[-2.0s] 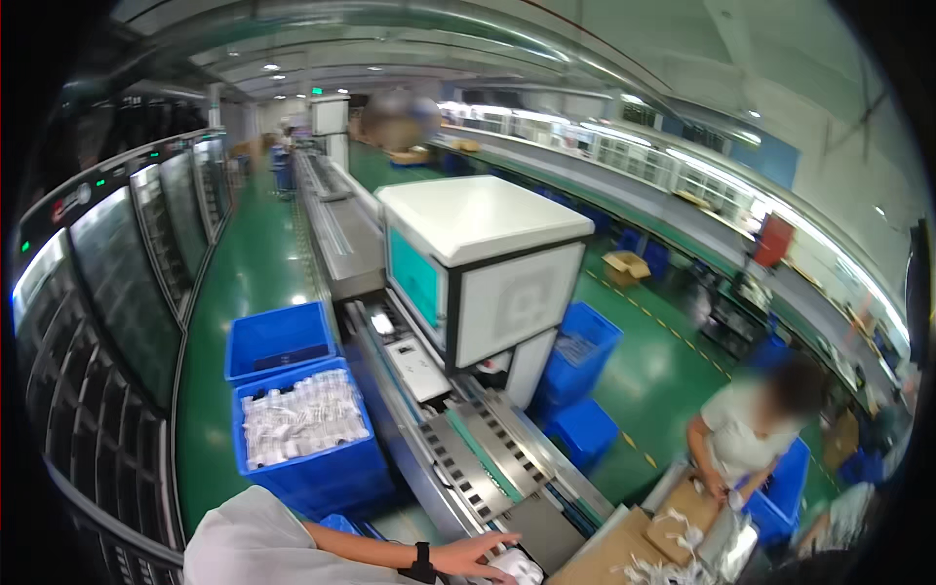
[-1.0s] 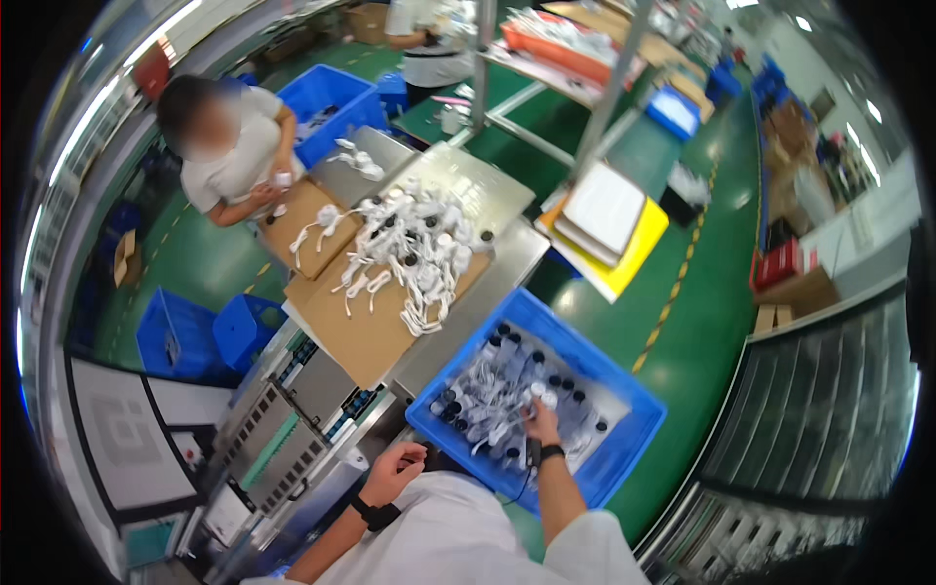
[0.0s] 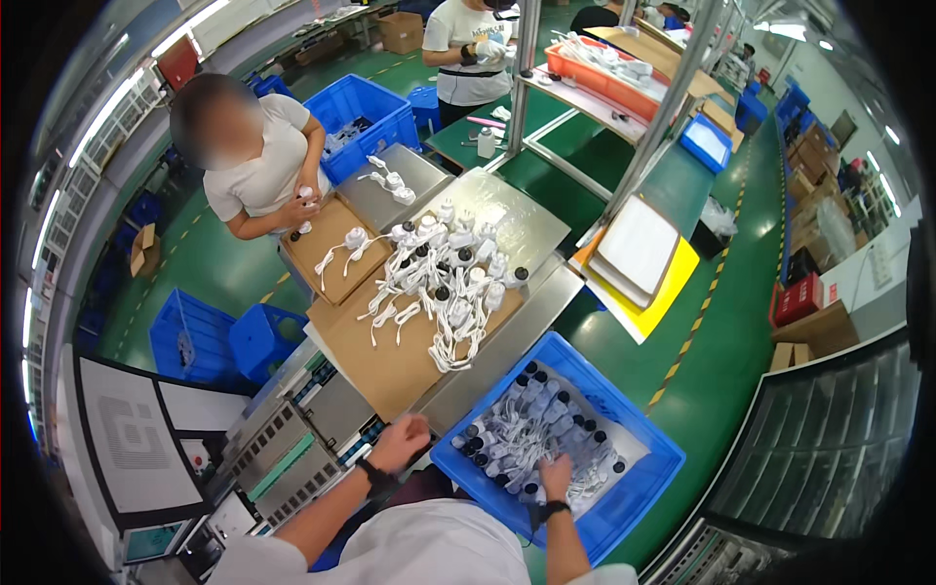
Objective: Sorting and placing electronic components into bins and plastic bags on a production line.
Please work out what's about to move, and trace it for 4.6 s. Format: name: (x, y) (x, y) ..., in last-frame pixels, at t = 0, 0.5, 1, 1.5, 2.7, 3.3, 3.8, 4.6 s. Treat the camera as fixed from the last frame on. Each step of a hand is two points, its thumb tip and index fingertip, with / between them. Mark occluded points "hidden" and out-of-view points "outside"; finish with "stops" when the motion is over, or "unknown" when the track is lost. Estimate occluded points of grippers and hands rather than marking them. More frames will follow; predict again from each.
white charger with cable and black cap: hidden hidden (441, 328) (438, 329) (364, 339) (476, 422) (530, 468) (580, 452)
white charger with cable and black cap: hidden hidden hidden hidden hidden (415, 313) (430, 310) (449, 460)
left hand: (427, 438)/(427, 425) (472, 316)/(458, 287) (450, 346)/(442, 326) (447, 341)/(434, 326) (380, 350)/(351, 322) (472, 438)/(473, 406) (442, 322)/(429, 300) (433, 468)/(434, 444)
right hand: (542, 459)/(554, 459) (493, 502)/(504, 495) (495, 497)/(502, 494) (495, 493)/(499, 490) (457, 453)/(474, 416) (467, 439)/(489, 406) (526, 479)/(544, 464) (570, 452)/(587, 453)

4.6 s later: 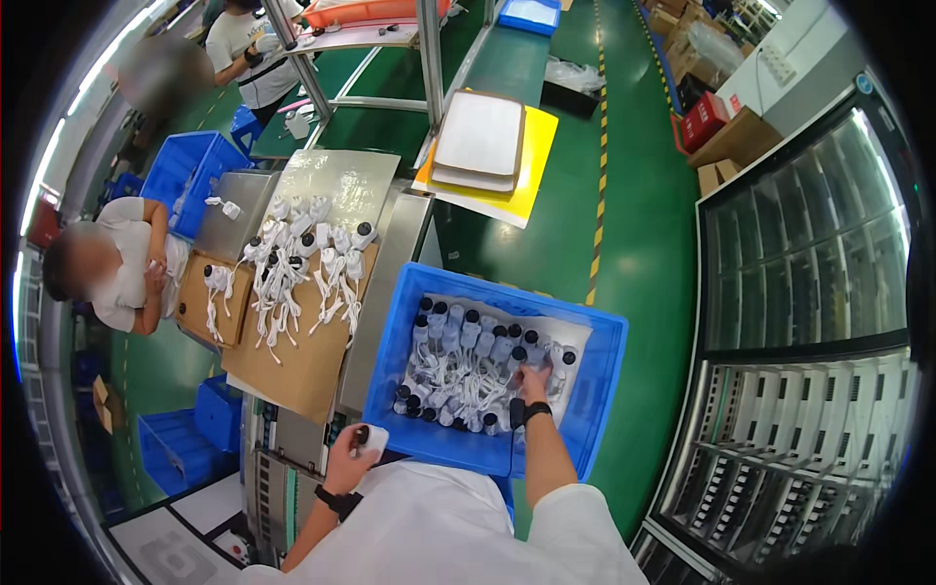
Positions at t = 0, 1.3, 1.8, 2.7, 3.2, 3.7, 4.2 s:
white charger with cable and black cap: (369, 439) (549, 382) hidden hidden hidden hidden hidden
pair of white chargers with cables: hidden hidden hidden (302, 335) (298, 335) (319, 313) (330, 321)
left hand: (374, 450)/(365, 426) (405, 426)/(404, 416) (311, 306)/(298, 300) (313, 340)/(293, 328) (306, 342)/(287, 323) (340, 322)/(322, 297) (335, 321)/(325, 301)
right hand: (521, 365)/(541, 357) (548, 377)/(559, 376) (508, 437)/(515, 430) (517, 427)/(524, 429) (513, 426)/(521, 430) (507, 427)/(514, 431) (496, 424)/(501, 424)

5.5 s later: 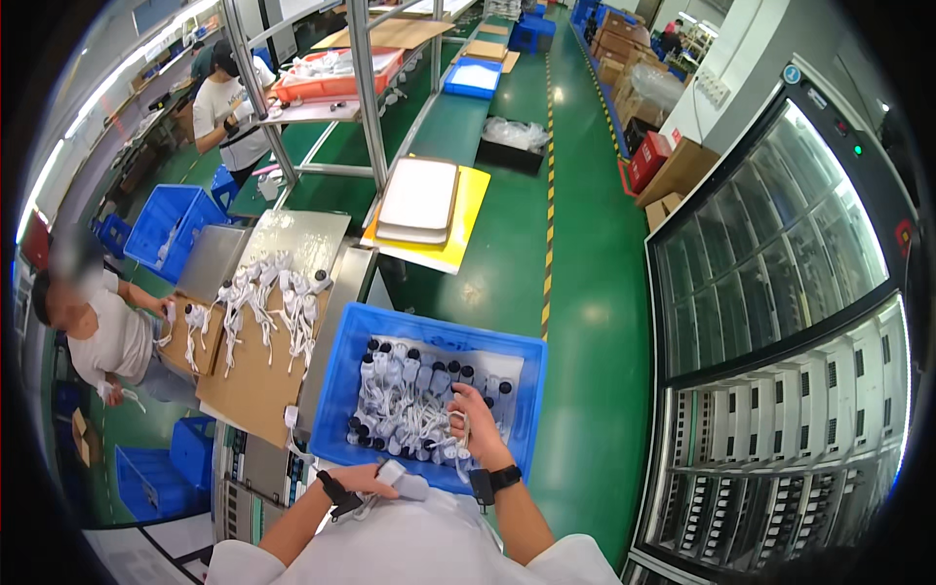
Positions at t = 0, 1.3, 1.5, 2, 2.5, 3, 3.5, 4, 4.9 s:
pair of white chargers with cables: (401, 480) (407, 461) (398, 466) (376, 497) (423, 562) (476, 555) (470, 557) (360, 582) (402, 498)
small white plug piece: hidden hidden hidden hidden (411, 454) (411, 454) (413, 480) (398, 514) (463, 411)
left hand: (392, 495)/(402, 477) (415, 477)/(414, 461) (408, 482)/(408, 464) (387, 516)/(384, 492) (426, 573)/(425, 556) (475, 573)/(480, 550) (472, 574)/(471, 556) outside/(346, 571) (399, 523)/(395, 478)
right hand: (460, 396)/(454, 388) (502, 443)/(512, 435) (503, 439)/(512, 425) (405, 479)/(398, 474) (439, 506)/(439, 502) (427, 465)/(418, 456) (413, 488)/(410, 476) (401, 523)/(386, 503) (465, 422)/(464, 401)

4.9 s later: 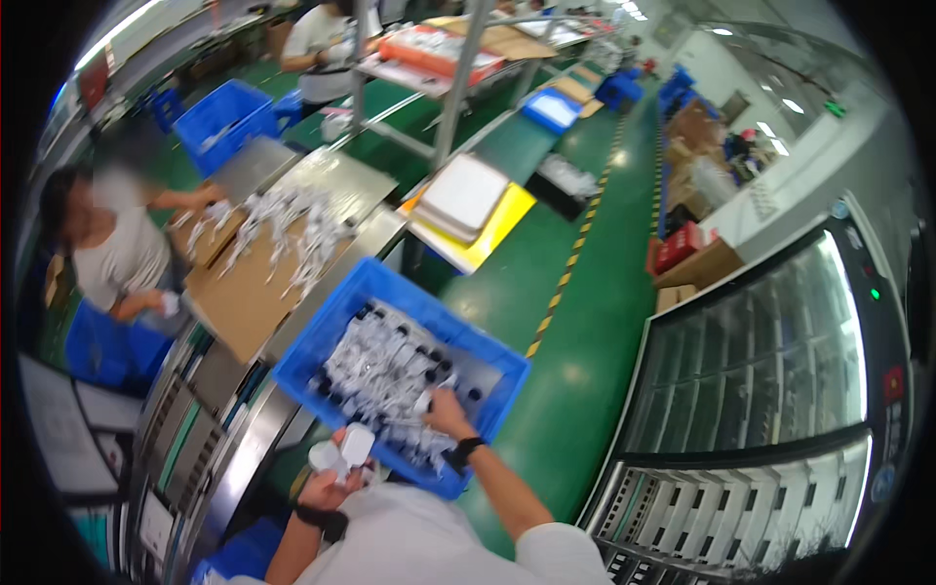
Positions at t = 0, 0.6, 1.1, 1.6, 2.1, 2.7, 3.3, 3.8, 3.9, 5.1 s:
pair of white chargers with cables: (342, 453) (385, 428) (384, 418) (396, 380) (397, 412) (398, 413) hidden hidden hidden hidden
left hand: (330, 475)/(342, 433) (382, 455)/(384, 412) (381, 436)/(398, 422) (395, 397)/(398, 362) (380, 425)/(396, 406) (385, 422)/(399, 405) (404, 447)/(414, 421) (386, 393)/(400, 377) (391, 402)/(405, 385) (405, 408)/(386, 382)
right hand: (423, 412)/(430, 392) (392, 429)/(397, 411) (398, 425)/(403, 403) (415, 458)/(427, 443) (409, 483)/(418, 473) (407, 485)/(414, 475) (417, 488)/(422, 477) (425, 492)/(429, 482) (430, 494)/(434, 484) (448, 481)/(446, 470)

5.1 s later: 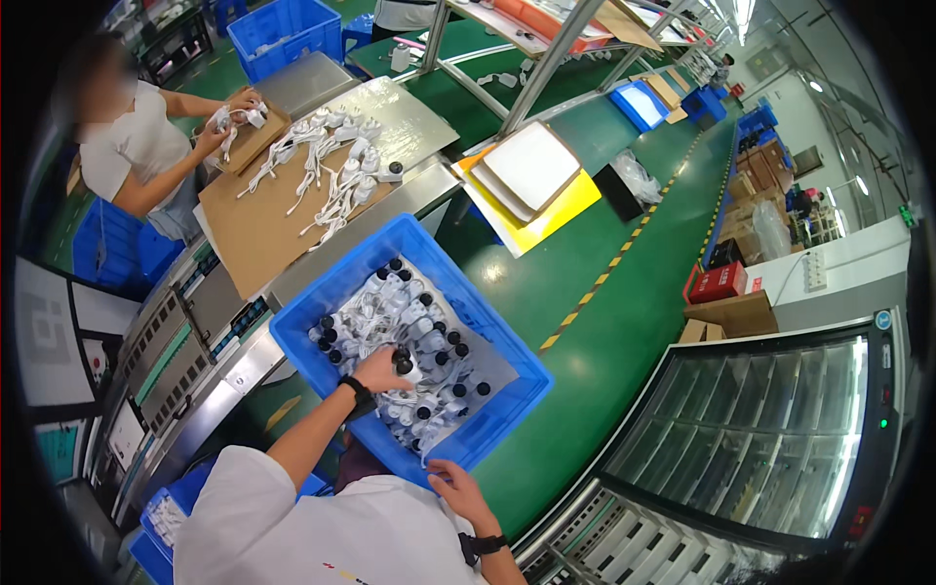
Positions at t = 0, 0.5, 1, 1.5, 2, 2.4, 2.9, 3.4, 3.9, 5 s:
white charger with cable and black cap: (407, 367) (439, 421) (442, 422) (447, 391) (429, 404) (431, 410) (427, 421) hidden hidden hidden
yellow and white liner sheet: (534, 190) (534, 190) (534, 190) (534, 190) (534, 190) (534, 190) (534, 190) (534, 190) (539, 188) (625, 249)
left hand: (409, 385)/(396, 350) (459, 439)/(435, 415) (450, 435)/(430, 421) (457, 406)/(443, 387) (429, 411)/(421, 388) (428, 397)/(430, 399) (438, 422)/(438, 406) (425, 429)/(410, 432) (451, 433)/(443, 432) (538, 323)/(495, 302)
right hand: (432, 478)/(433, 463) (513, 482)/(510, 468) (536, 496)/(535, 484) (538, 482)/(537, 471) (539, 474)/(538, 464) (533, 473)/(534, 463) (550, 456)/(552, 445) (554, 317)/(551, 307) (540, 227)/(537, 229) (635, 235)/(626, 219)

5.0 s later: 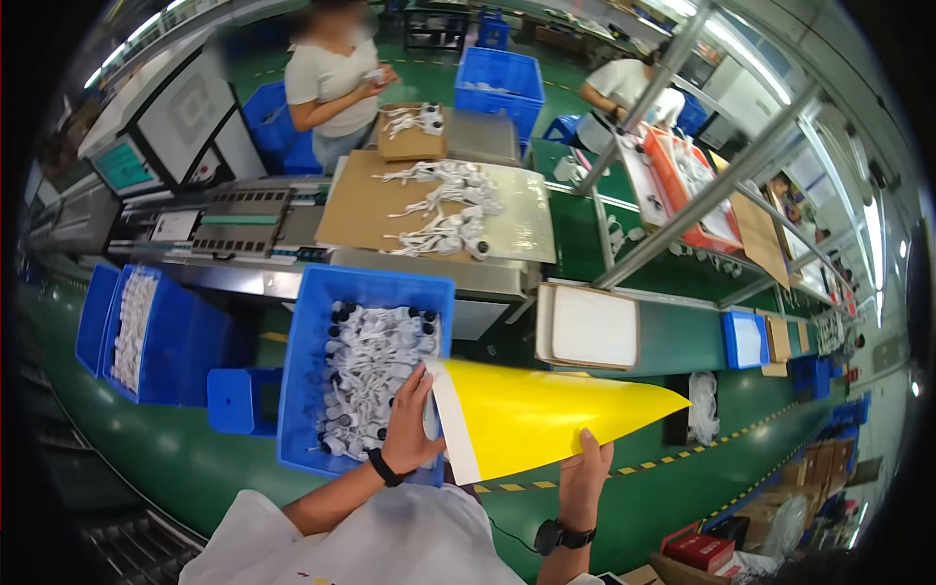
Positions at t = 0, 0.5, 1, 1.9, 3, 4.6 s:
yellow and white liner sheet: (541, 417) (380, 354) (366, 383) (368, 382) (371, 376) (383, 382)
left hand: (453, 428)/(428, 378) (322, 411)/(304, 385) (356, 452)/(360, 443) (342, 463)/(353, 467) (347, 479)/(340, 473) unknown
right hand: (594, 428)/(602, 411) (393, 397)/(400, 376) (387, 461)/(395, 432) (397, 461)/(389, 437) (346, 457)/(352, 443) (305, 417)/(323, 412)

